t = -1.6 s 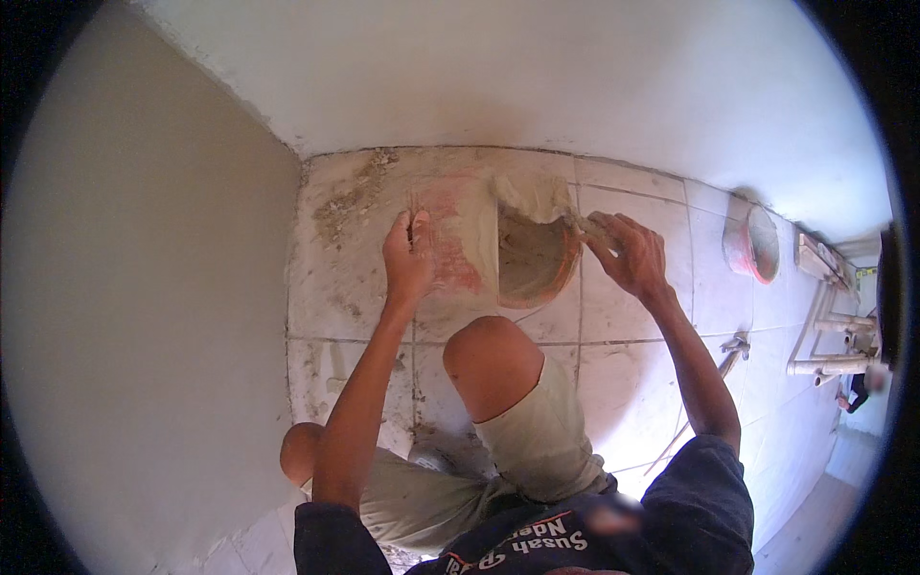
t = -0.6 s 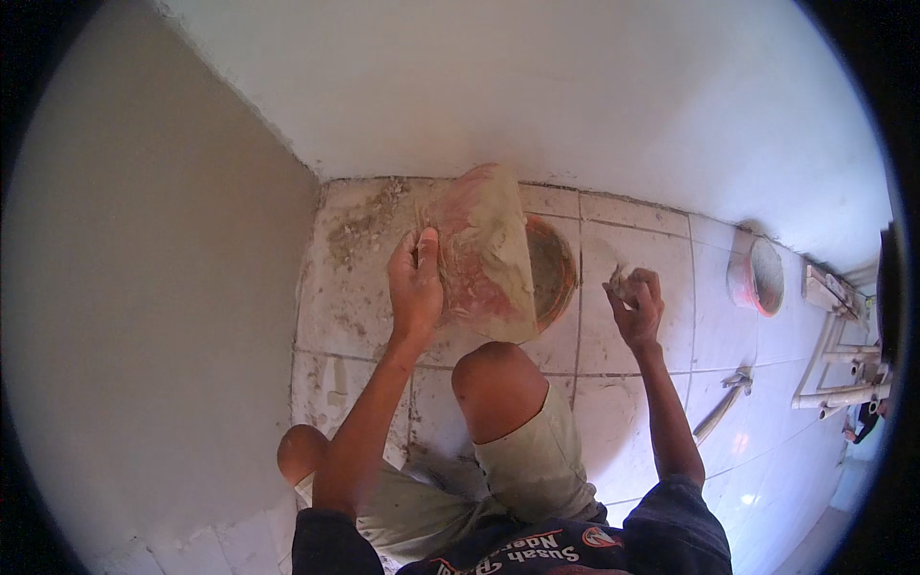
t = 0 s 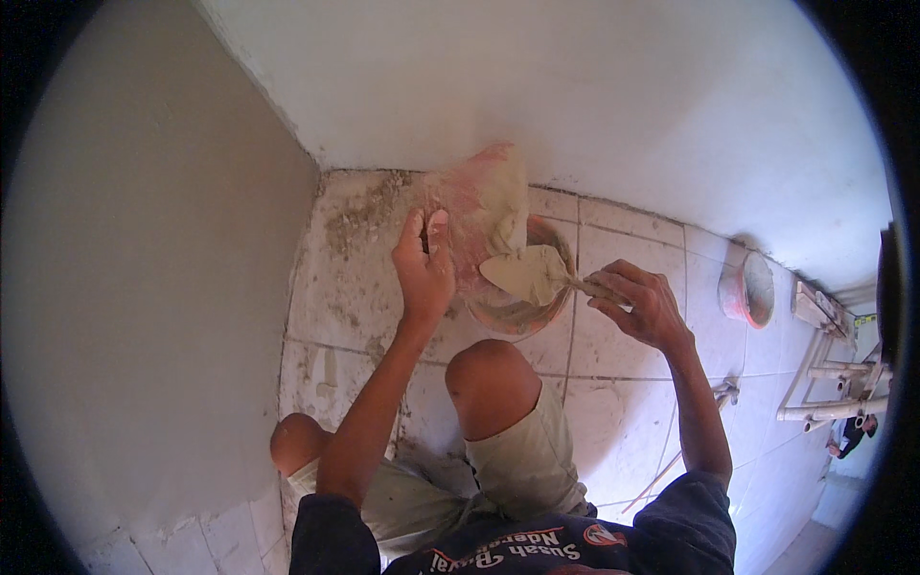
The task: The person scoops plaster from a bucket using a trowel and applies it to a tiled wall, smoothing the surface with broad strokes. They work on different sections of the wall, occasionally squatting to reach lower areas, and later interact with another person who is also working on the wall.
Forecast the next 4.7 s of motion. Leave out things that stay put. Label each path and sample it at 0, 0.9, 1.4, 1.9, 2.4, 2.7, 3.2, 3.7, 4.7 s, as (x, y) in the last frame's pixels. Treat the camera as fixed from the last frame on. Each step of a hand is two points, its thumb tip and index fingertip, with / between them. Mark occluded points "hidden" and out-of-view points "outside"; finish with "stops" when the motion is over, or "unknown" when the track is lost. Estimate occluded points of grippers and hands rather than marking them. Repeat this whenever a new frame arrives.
red rectangular plastering float: (474, 224) (528, 274) (455, 232) (410, 239) (402, 245) (419, 244) (474, 271) (502, 284) (462, 259)
pointed mason's trowel: (543, 276) (562, 258) (570, 258) (520, 259) (507, 287) (535, 275) (566, 254) (576, 263) (545, 288)
left hand: (440, 214)/(440, 224) (478, 242)/(493, 242) (393, 216)/(405, 221) (362, 225)/(365, 229) (362, 236)/(367, 243) (372, 234)/(382, 239) (432, 246)/(442, 255) (459, 246)/(477, 256) (409, 237)/(424, 240)
right hand: (595, 304)/(596, 281) (593, 278)/(602, 272) (592, 297)/(606, 286) (542, 283)/(541, 275) (534, 306)/(537, 296) (569, 313)/(573, 298) (575, 302)/(590, 286) (596, 294)/(609, 289) (555, 290)/(555, 275)

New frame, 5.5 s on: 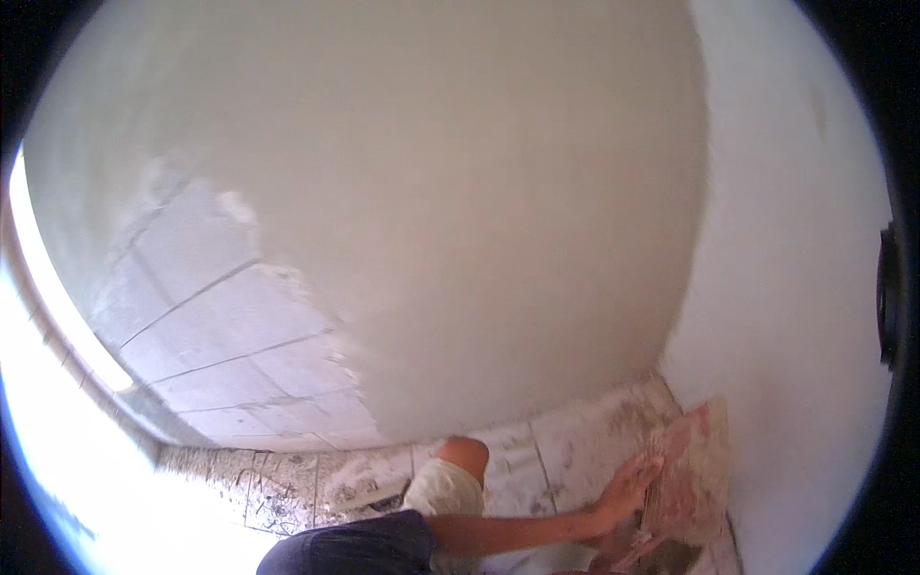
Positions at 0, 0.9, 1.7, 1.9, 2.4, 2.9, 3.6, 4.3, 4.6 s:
red rectangular plastering float: (689, 471) (543, 422) (535, 421) (540, 419) (467, 400) (433, 374) (400, 330) (309, 220) (301, 245)
left hand: (657, 459)/(655, 456) (386, 373)/(359, 347) (364, 226)/(349, 183) (354, 251)/(332, 211) (247, 286)/(216, 271) (318, 469)/(300, 440) (190, 480)/(198, 457) (178, 422)/(189, 405) (173, 410)/(183, 396)
right hand: (614, 515)/(625, 497) (571, 448)/(558, 428) (554, 454)/(558, 437) (560, 444)/(559, 429) (482, 423)/(487, 407) (440, 401)/(456, 384) (390, 340)/(421, 333) (277, 236)/(318, 217) (264, 262)/(303, 243)

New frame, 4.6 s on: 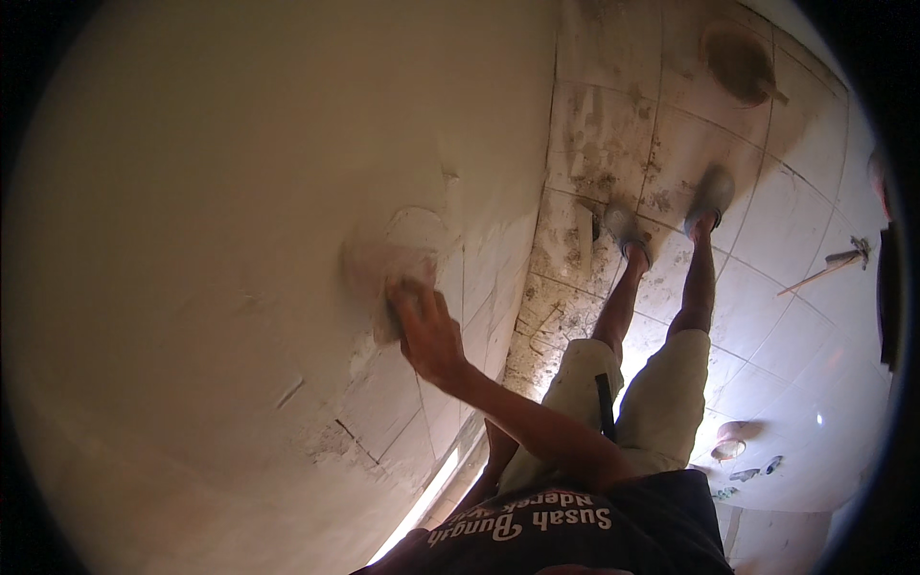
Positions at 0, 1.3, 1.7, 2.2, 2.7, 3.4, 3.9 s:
red rectangular plastering float: (391, 285) (359, 260) (325, 363) (298, 389) (329, 355) (460, 216) (280, 386)
right hand: (410, 329)/(394, 283) (396, 324)/(374, 257) (389, 406)/(355, 359) (350, 412)/(291, 385) (357, 383)/(321, 379) (467, 238)/(471, 206) (330, 443)/(292, 398)

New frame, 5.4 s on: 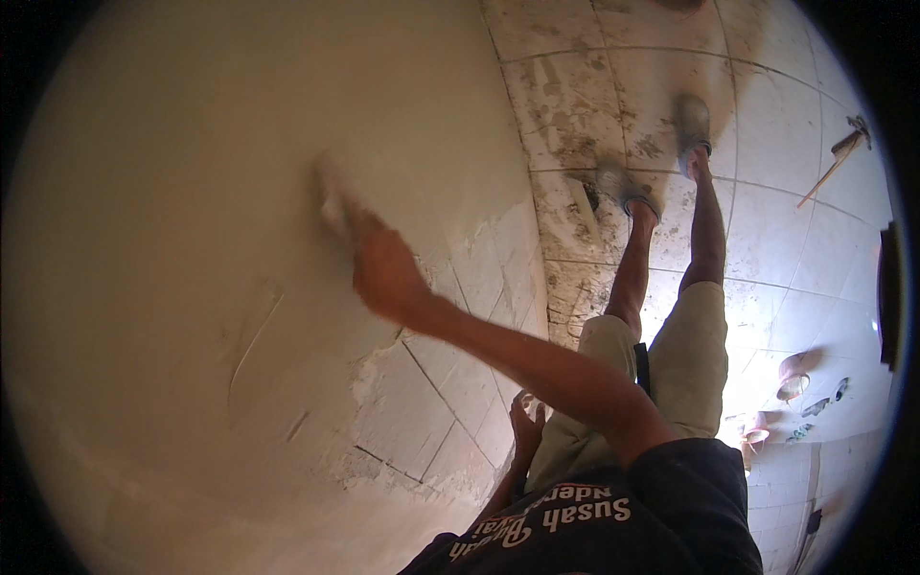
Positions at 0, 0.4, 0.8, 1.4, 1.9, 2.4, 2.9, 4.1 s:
red rectangular plastering float: (342, 206) (380, 181) (459, 227) (331, 194) (252, 412) (446, 200) (337, 355) (331, 382)
left hand: (541, 406)/(526, 392) (537, 403)/(523, 388) (539, 399)/(526, 382) (541, 398)/(528, 383) (539, 396)/(524, 380) (544, 401)/(531, 386) (544, 397)/(527, 383) (547, 384)/(531, 371)
right hand: (370, 258)/(356, 201) (406, 221)/(368, 176) (463, 260)/(451, 215) (369, 249)/(349, 192) (307, 442)/(247, 394) (460, 232)/(451, 201) (395, 388)/(353, 348) (378, 408)/(349, 374)

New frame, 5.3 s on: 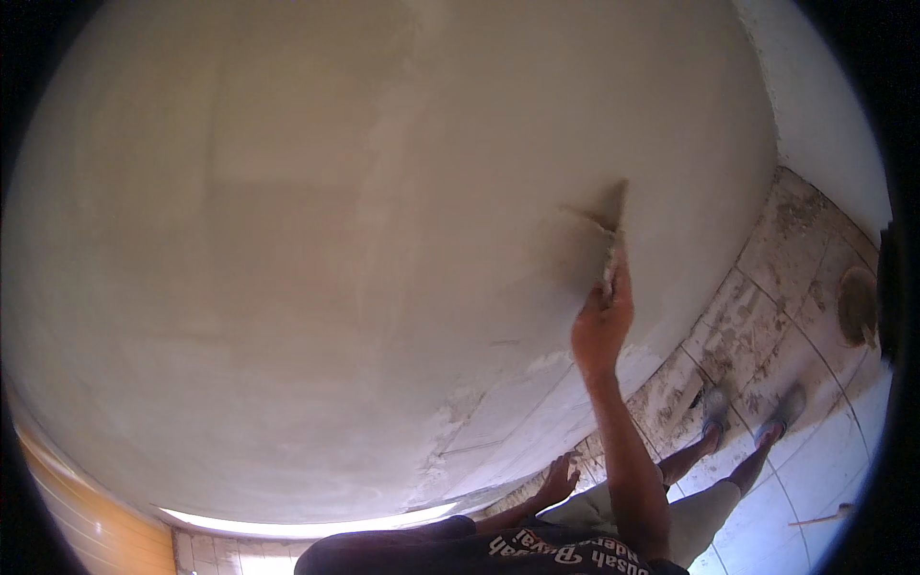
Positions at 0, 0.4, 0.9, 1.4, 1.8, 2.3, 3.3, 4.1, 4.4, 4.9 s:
red rectangular plastering float: (615, 244) (510, 392) (553, 396) (630, 289) (504, 353) (567, 289) (582, 319) (655, 327) (596, 308) (674, 335)
left hand: (578, 473)/(575, 454) (578, 477)/(577, 459) (572, 489)/(574, 471) (570, 491)/(572, 473) (568, 491)/(566, 472) (572, 493)/(572, 474) (569, 492)/(568, 474) (562, 496)/(564, 479) (559, 492)/(560, 476) (577, 495)/(579, 479)
right hand: (595, 295)/(617, 245) (523, 417)/(494, 399) (559, 413)/(539, 398) (614, 303)/(639, 267) (514, 386)/(488, 359) (571, 340)/(560, 293) (577, 370)/(590, 333) (646, 352)/(669, 322) (586, 364)/(603, 321) (664, 352)/(679, 334)

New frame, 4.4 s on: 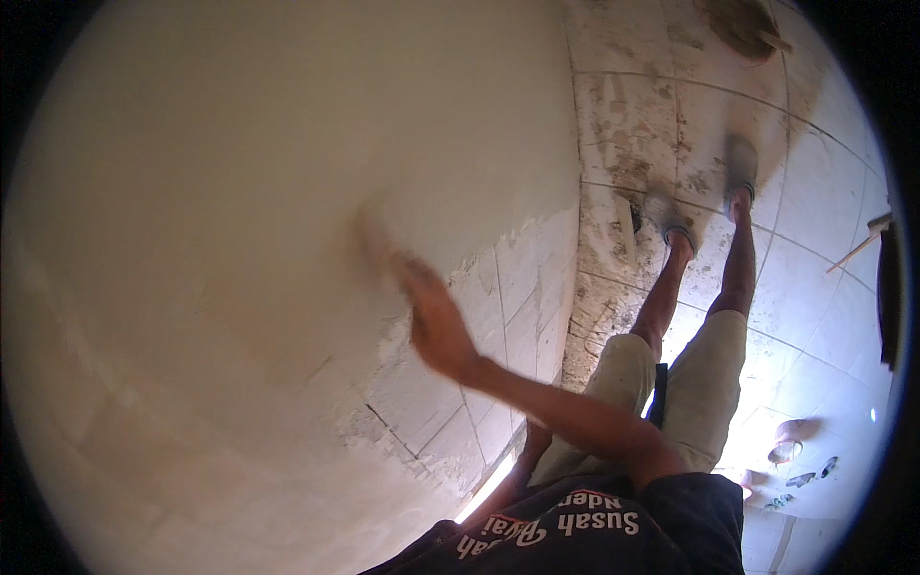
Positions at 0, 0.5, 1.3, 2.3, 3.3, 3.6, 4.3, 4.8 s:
red rectangular plastering float: (385, 252) (530, 189) (342, 352) (577, 19) (576, 30) (574, 31) (502, 170) (553, 129)
left hand: (552, 405)/(543, 389) (569, 399)/(560, 382) (576, 382)/(565, 366) (672, 145)/(657, 124) (677, 136)/(667, 119) (679, 136)/(667, 117) (698, 151)/(692, 135) (689, 163)/(684, 148)
right hand: (426, 309)/(399, 260) (533, 215)/(535, 184) (404, 382)/(352, 338) (588, 29)/(577, 23) (588, 19)/(572, 13) (583, 19)/(568, 20) (526, 192)/(509, 176) (555, 158)/(550, 127)

